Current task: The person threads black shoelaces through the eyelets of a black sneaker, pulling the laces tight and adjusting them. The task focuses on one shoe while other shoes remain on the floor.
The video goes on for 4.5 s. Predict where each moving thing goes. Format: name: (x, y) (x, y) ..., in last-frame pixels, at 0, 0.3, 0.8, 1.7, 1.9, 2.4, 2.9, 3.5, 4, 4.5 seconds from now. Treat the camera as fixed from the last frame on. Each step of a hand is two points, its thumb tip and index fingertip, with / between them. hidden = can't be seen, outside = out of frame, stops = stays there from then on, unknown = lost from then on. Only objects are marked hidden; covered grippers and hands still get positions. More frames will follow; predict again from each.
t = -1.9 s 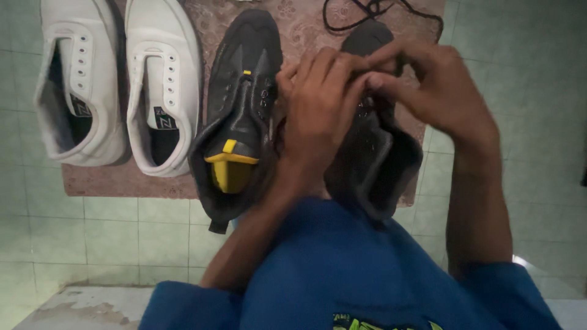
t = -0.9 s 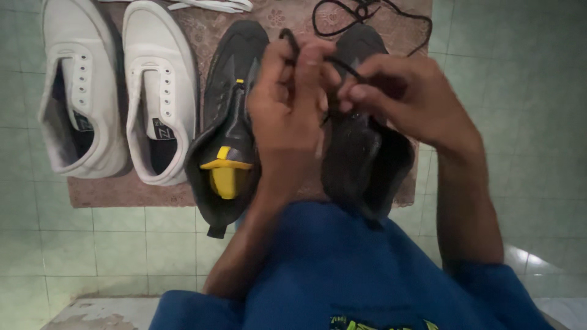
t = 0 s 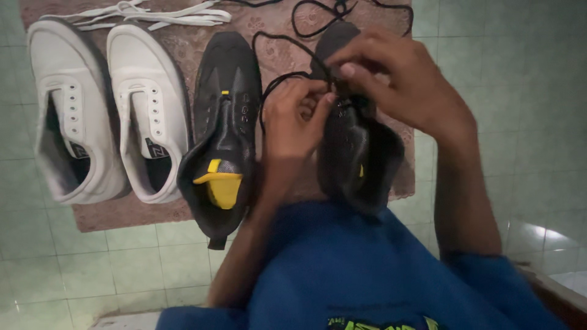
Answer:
black shoelace: (307, 60) (308, 77) (307, 79) (310, 79) (311, 78) (350, 89) (350, 94) (346, 89) (364, 92) (358, 93)
left hand: (329, 95)/(324, 85) (332, 99)/(328, 90) (335, 98)/(331, 90) (341, 105)/(333, 102) (340, 102)/(334, 103) (339, 98)/(334, 89) (325, 89)/(324, 94) (309, 81)/(294, 57) (340, 103)/(334, 89) (340, 98)/(339, 92)
right hand: (342, 74)/(334, 59) (356, 93)/(356, 85) (352, 97)/(354, 91) (353, 99)/(355, 92) (352, 98)/(353, 92) (415, 88)/(420, 72) (444, 44)/(444, 47) (389, 95)/(397, 83) (433, 67)/(449, 57) (382, 113)/(392, 84)

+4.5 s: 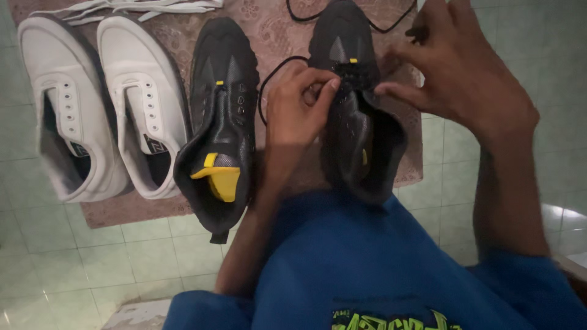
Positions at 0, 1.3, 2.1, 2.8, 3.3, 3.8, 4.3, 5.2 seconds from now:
black sneaker with yellow accents: (354, 104) (355, 106) (353, 105) (353, 102) (354, 102) (355, 102) (367, 103) (362, 103)
black shoelace: (354, 73) (345, 71) (346, 70) (348, 70) (350, 67) (357, 66) (360, 40) (356, 52)
left hand: (335, 80)/(333, 74) (339, 82)/(334, 78) (337, 81)/(334, 76) (335, 81)/(332, 78) (333, 88)/(340, 73) (331, 90)/(325, 81) (360, 83)/(361, 68) (356, 67)/(355, 59)
right hand: (381, 94)/(392, 61) (354, 78)/(359, 65) (357, 51)/(363, 42) (359, 46)/(369, 37) (368, 12)/(375, 20) (428, 2)/outside (409, 4)/outside (370, 85)/(373, 72)

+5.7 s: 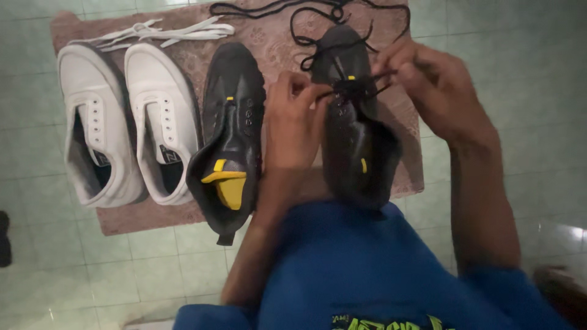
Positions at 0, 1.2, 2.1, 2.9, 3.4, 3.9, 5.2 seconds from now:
black shoelace: (353, 86) (344, 86) (341, 88) (328, 84) (328, 87) (327, 83) (333, 90)
left hand: (326, 101)/(324, 89) (337, 109)/(332, 102) (338, 110)/(338, 100) (342, 107)/(334, 105) (341, 111)/(335, 102) (339, 108)/(332, 91) (348, 110)/(344, 104)
right hand: (399, 67)/(392, 80) (367, 50)/(368, 37) (370, 106)/(354, 103) (356, 105)/(352, 99) (362, 106)/(353, 99) (357, 106)/(352, 97) (362, 108)/(361, 100)

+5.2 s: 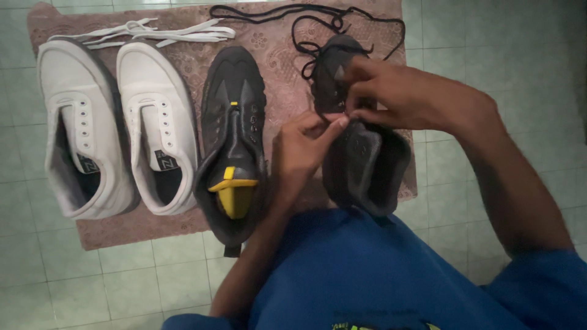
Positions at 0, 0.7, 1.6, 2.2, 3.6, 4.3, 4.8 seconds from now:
black sneaker with yellow accents: (357, 128) (356, 124) (362, 125) (362, 125) (355, 127) (368, 124) (380, 129)
black shoelace: (330, 101) (353, 104) (352, 105) (348, 106) (344, 105) (367, 109) (316, 106)
left hand: (344, 120)/(340, 115) (341, 122)/(337, 113) (338, 121)/(337, 112) (339, 123)/(336, 114) (339, 115)/(333, 114) (361, 125)/(363, 107) (292, 102)/(285, 91)
right hand: (358, 118)/(356, 111) (413, 86)/(411, 82) (377, 124)/(376, 106) (364, 125)/(359, 112) (362, 121)/(364, 114) (394, 111)/(396, 103) (355, 75)/(327, 57)

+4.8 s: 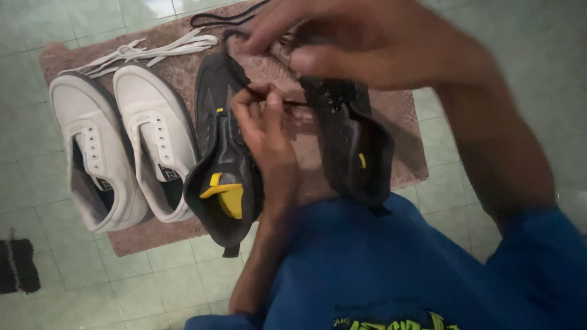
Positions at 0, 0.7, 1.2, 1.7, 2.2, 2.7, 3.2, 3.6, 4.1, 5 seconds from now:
black sneaker with yellow accents: (347, 115) (341, 117) (348, 112) (353, 116) (358, 113) (363, 116) (358, 118) (358, 115) (353, 113) (351, 114)
black shoelace: (289, 99) (310, 70) (366, 71) (389, 68) (387, 53) (394, 74) (377, 81) (370, 93) (365, 102) (360, 102)
left hand: (271, 97)/(266, 86) (335, 116)/(317, 85) (348, 90)/(352, 75) (358, 88)/(359, 82) (360, 66)/(364, 53) (389, 85)/(388, 69) (374, 93)/(372, 78) (365, 102)/(364, 92) (355, 102)/(353, 95) (349, 101)/(348, 97)
right hand: (311, 63)/(278, 50) (324, 70)/(329, 70) outside/(425, 19) (459, 19)/(452, 21) (449, 46)/(456, 34) (414, 63)/(427, 57) (381, 90)/(379, 74) (372, 103)/(375, 92) (375, 112)/(375, 103) (369, 114)/(367, 105)

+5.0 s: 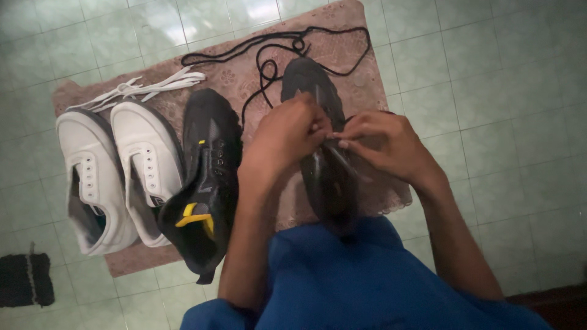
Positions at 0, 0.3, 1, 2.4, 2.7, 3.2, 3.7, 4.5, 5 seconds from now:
black shoelace: (334, 134) (331, 133) (319, 119) (318, 123) (298, 117) (322, 123) (325, 119) (290, 118) (282, 130)
left hand: (324, 133)/(323, 130) (321, 135)/(314, 132) (310, 108)/(307, 97) (309, 111)/(306, 111) (234, 94)/(239, 86) (317, 142)/(320, 129) (308, 133)/(304, 123) (254, 109)/(260, 114) (253, 115)/(264, 117)
right hand: (342, 145)/(340, 137) (340, 140)/(339, 129) (324, 122)/(325, 109) (332, 137)/(332, 127) (338, 136)/(337, 128) (345, 137)/(349, 127) (346, 139)/(350, 130) (341, 125)/(347, 118) (338, 130)/(337, 121)

